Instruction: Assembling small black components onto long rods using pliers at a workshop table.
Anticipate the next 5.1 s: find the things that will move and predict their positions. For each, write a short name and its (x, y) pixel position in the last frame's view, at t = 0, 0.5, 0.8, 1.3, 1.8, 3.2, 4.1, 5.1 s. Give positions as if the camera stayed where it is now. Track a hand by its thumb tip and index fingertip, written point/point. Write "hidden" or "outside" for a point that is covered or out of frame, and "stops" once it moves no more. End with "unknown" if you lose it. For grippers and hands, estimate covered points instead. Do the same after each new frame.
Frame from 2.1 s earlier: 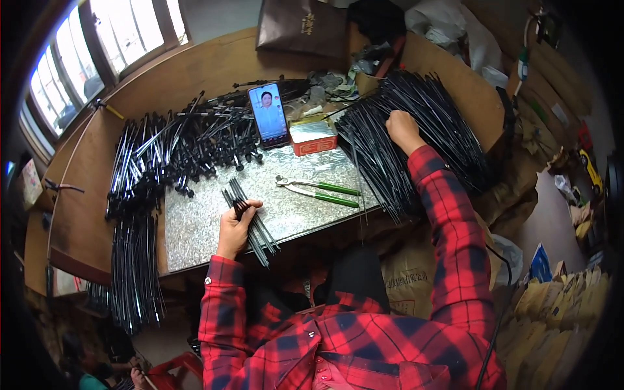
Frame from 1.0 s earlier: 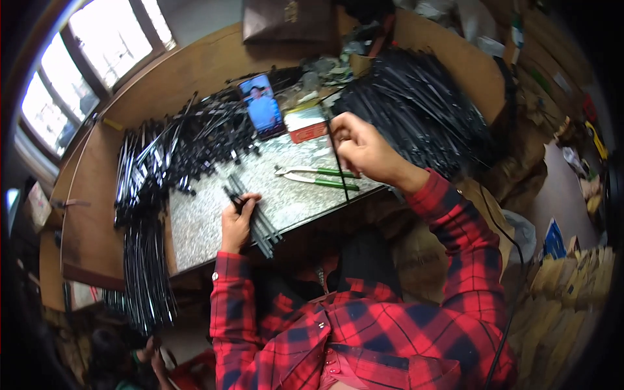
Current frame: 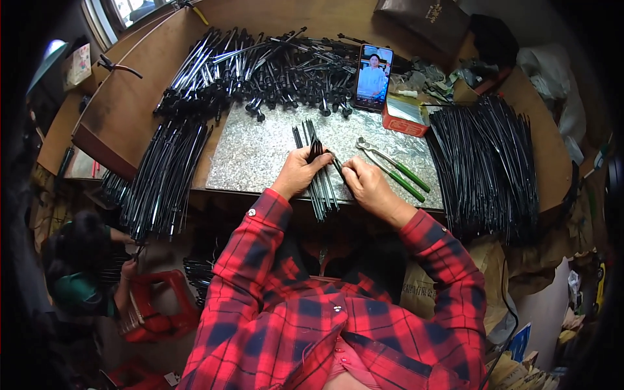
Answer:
bundle of black umbrella ribs: (317, 168) (313, 168) (311, 169) (305, 172) (309, 171) (307, 171) (330, 166) (327, 158)
single black umbrella rib: (343, 177) (351, 197) (383, 194) (317, 160) (323, 177) hidden hidden hidden
brown paper sack: (449, 283) (449, 283) (449, 283) (449, 283) (480, 297) (497, 255) stops
left hand: (328, 155)/(330, 155) (323, 151)/(325, 152) (320, 150)/(326, 151) (314, 159)/(323, 152) (316, 154)/(322, 155) (318, 152)/(322, 153) (343, 158)/(336, 153) (334, 158)/(316, 130)
right hand: (346, 170)/(347, 169) (364, 172)/(370, 163) (393, 175)/(383, 178) (321, 204)/(332, 181) (454, 266)/(470, 262) (394, 275)/(403, 257) (345, 144)/(343, 141) (334, 145)/(329, 143)

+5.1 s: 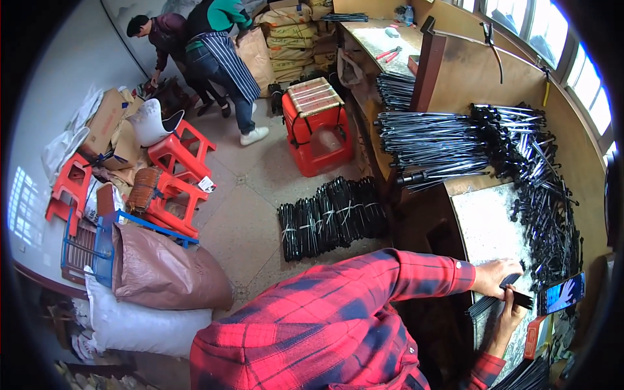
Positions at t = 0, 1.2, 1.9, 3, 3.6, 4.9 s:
clear plastic cup: hidden hidden hidden (566, 331) (561, 315) (590, 278)
left hand: (503, 299)/(520, 273) (512, 332)/(514, 325) (513, 330)/(515, 320) (500, 293)/(513, 288) (497, 295)/(505, 297) (505, 297)/(509, 296)
right hand: (510, 293)/(510, 287) (485, 304)/(485, 302) (475, 298)/(476, 293) (492, 291)/(497, 284) (561, 320)/(562, 321) (578, 308)/(582, 309)

